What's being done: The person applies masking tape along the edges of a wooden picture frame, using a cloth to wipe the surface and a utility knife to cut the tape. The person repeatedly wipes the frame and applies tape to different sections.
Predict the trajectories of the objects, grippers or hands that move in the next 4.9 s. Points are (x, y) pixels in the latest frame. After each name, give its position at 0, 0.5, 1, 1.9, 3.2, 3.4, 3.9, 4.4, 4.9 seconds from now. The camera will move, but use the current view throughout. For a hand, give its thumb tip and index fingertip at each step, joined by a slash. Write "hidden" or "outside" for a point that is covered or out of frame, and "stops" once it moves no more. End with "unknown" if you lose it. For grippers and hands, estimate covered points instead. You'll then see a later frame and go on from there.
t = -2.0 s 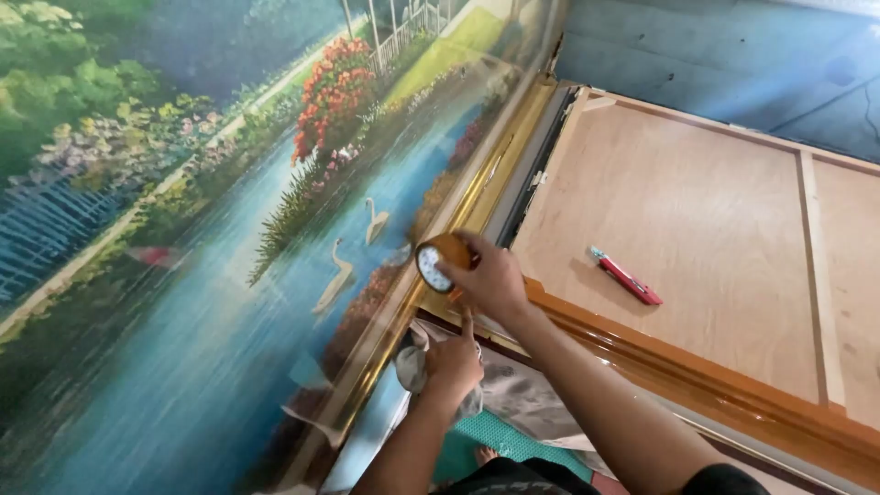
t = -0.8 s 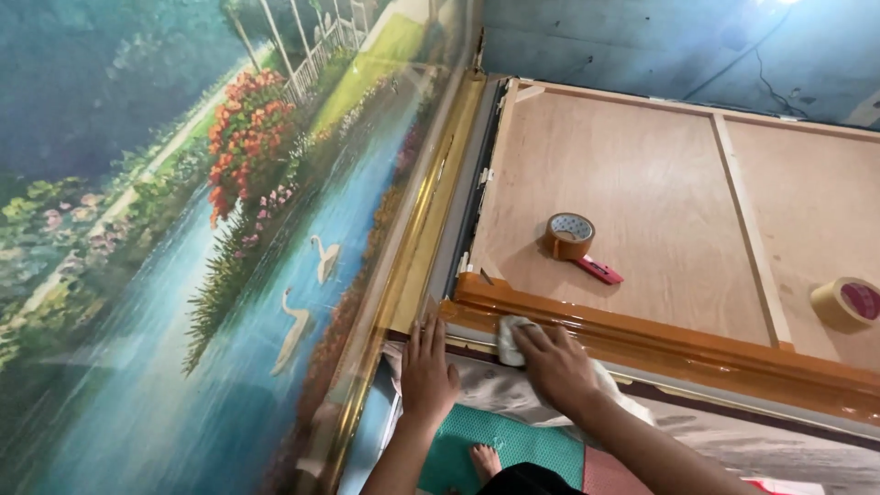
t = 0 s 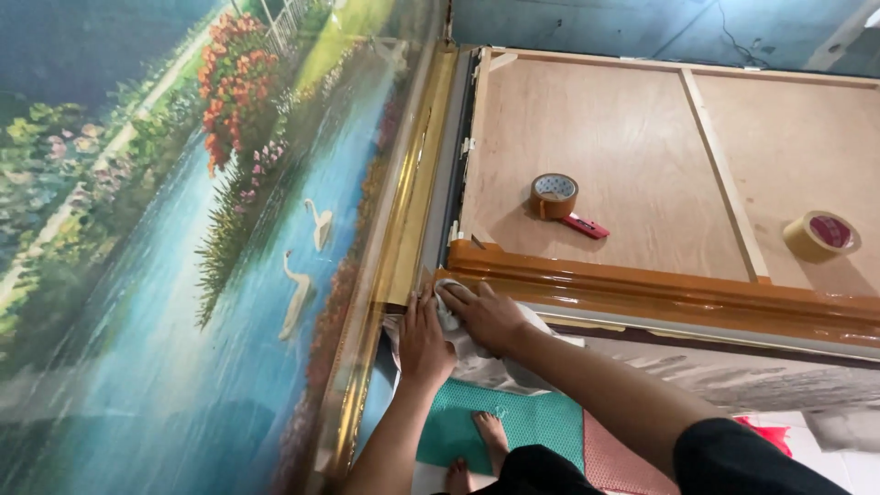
grey cloth: (474, 319) (463, 317) (648, 362) (845, 379) (845, 377) outside outside outside outside
left hand: (445, 346)/(437, 297) (445, 342)/(430, 293) (469, 343)/(460, 289) (649, 359)/(666, 311) (848, 377)/(868, 336) outside outside outside outside
right hand: (467, 323)/(438, 291) (456, 317)/(434, 280) (609, 342)/(607, 301) (846, 366)/(865, 323) outside outside outside outside outside

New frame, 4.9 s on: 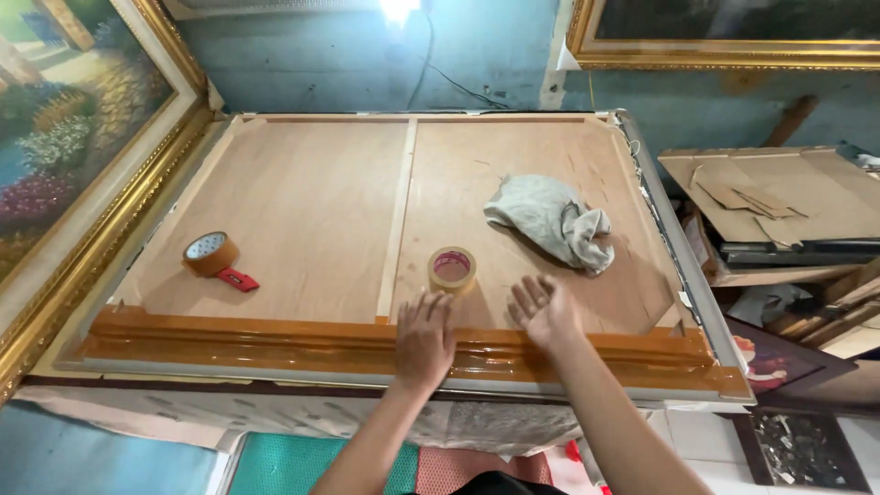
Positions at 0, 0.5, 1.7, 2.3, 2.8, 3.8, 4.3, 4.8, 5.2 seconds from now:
yellow masking tape roll: (451, 271) (481, 297) (530, 330) (596, 364) (578, 357) (593, 367) stops
left hand: (447, 327)/(453, 300) (487, 298)/(474, 292) (537, 361)/(543, 333) (610, 387)/(628, 351) (621, 383)/(626, 366) (621, 392)/(618, 376) (618, 390)/(615, 379) (611, 387)/(607, 376) (610, 386)/(606, 376)
right hand: (544, 276)/(539, 275) (474, 331)/(495, 294) (556, 357)/(565, 308) (688, 360)/(683, 361) (764, 382)/(766, 382) (767, 385)/(762, 393) (770, 387)/(765, 392) (766, 387)/(761, 392) (766, 388)/(768, 389)

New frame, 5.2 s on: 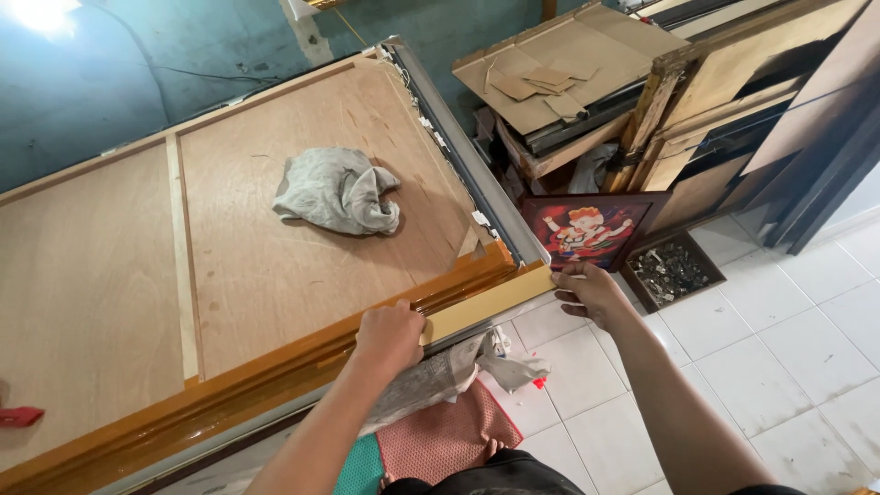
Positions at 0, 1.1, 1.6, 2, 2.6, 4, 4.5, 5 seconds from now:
yellow masking tape roll: (413, 329) (379, 336) (377, 336) (379, 335) (378, 336) outside outside outside
left hand: (413, 347)/(412, 337) (408, 344)/(409, 340) (406, 341)/(408, 341) (407, 339)/(408, 338) (407, 340)/(407, 339) outside outside outside
right hand: (556, 276)/(563, 273) (544, 293)/(544, 287) (489, 319)/(487, 306) (444, 354)/(434, 321) (498, 325)/(509, 281) outside/(179, 456) outside outside

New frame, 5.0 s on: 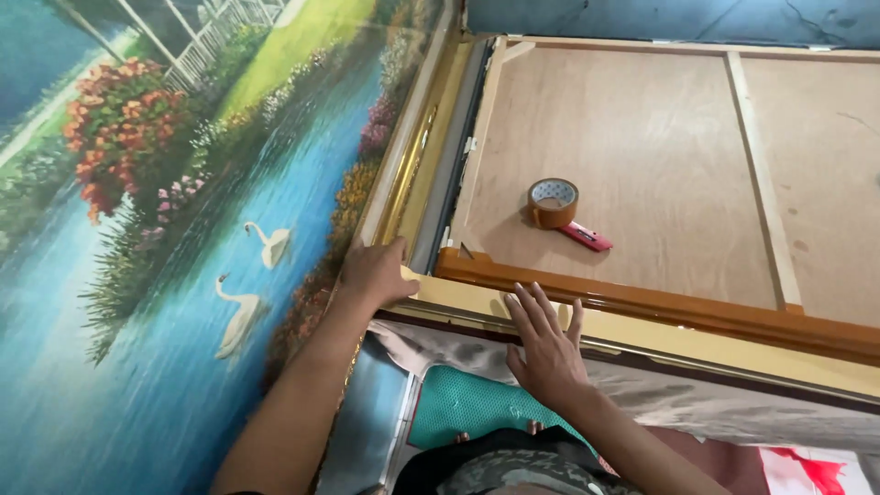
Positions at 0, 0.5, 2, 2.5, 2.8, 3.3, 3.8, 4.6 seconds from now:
left hand: (420, 287)/(404, 255) (422, 286)/(411, 257) (417, 287)/(411, 271) (418, 289)/(412, 274) (415, 286)/(415, 278) (416, 287)/(420, 282) (407, 292)/(418, 284) (415, 287)/(400, 262)
right hand: (510, 347)/(508, 296) (503, 349)/(499, 301) (435, 381)/(410, 361) (435, 384)/(413, 363) (433, 385)/(415, 364) (433, 384)/(416, 364) (496, 359)/(489, 308) (430, 356)/(418, 303)

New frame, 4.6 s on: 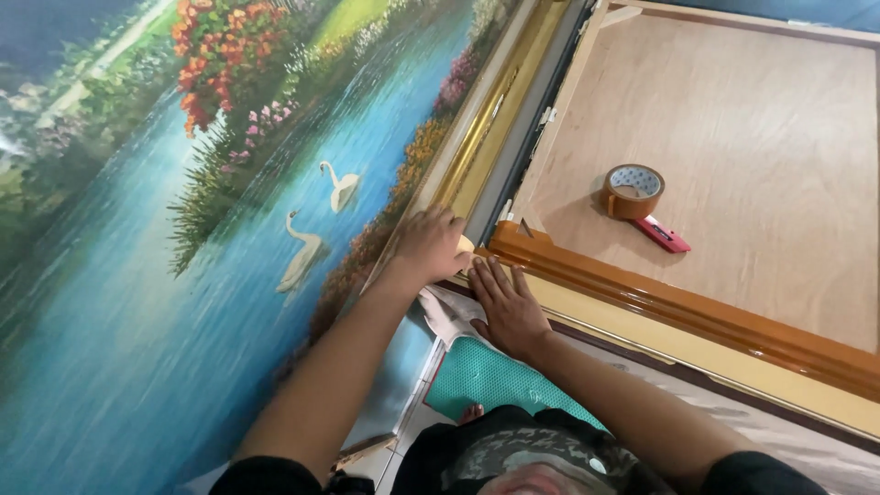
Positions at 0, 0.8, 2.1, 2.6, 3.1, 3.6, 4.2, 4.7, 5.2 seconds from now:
yellow masking tape roll: (454, 247) (453, 242) (452, 248) (447, 246) (445, 243) (451, 243) (481, 210) (663, 200) (808, 242)
red utility knife: (661, 234) (661, 234) (648, 249) (492, 288) (487, 290) (482, 290) (528, 297) (789, 249) (855, 285)
left hand: (471, 256)/(459, 228) (475, 252)/(473, 227) (450, 270)/(460, 235) (443, 260)/(456, 236) (444, 258)/(463, 236) (452, 263)/(463, 237) (495, 247)/(483, 209) (700, 214)/(673, 221) (857, 270)/(839, 263)
right hand: (473, 326)/(470, 272) (463, 315)/(454, 268) (630, 260)/(621, 282) (484, 296)/(484, 309) (481, 298)/(481, 312) (475, 299)/(478, 321) (517, 310)/(516, 323) (796, 259)/(800, 266) outside/(877, 223)

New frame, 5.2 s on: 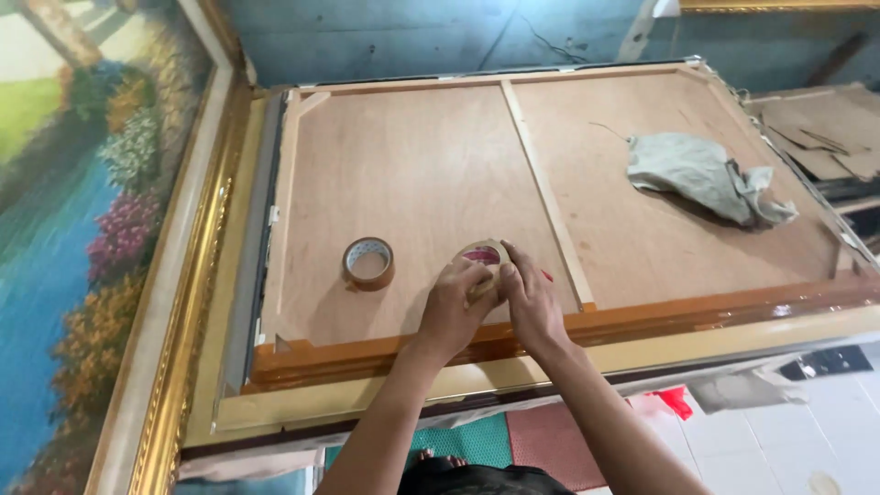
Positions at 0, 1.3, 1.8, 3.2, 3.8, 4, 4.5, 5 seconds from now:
yellow masking tape roll: (483, 267) (468, 281) stops
grey cloth: (704, 177) (779, 173) outside (810, 383) outside outside outside outside
left hand: (505, 287)/(494, 285) (761, 277)/(754, 245) (866, 488)/(838, 455) (706, 420)/(695, 370) (777, 391)/(806, 356) (780, 392)/(803, 355) (780, 394)/(798, 353) (870, 374)/outside
right hand: (508, 265)/(503, 243) (828, 180)/(810, 186) (874, 322)/outside (777, 342)/(777, 332) (854, 334)/(845, 325) outside (877, 321)/outside outside

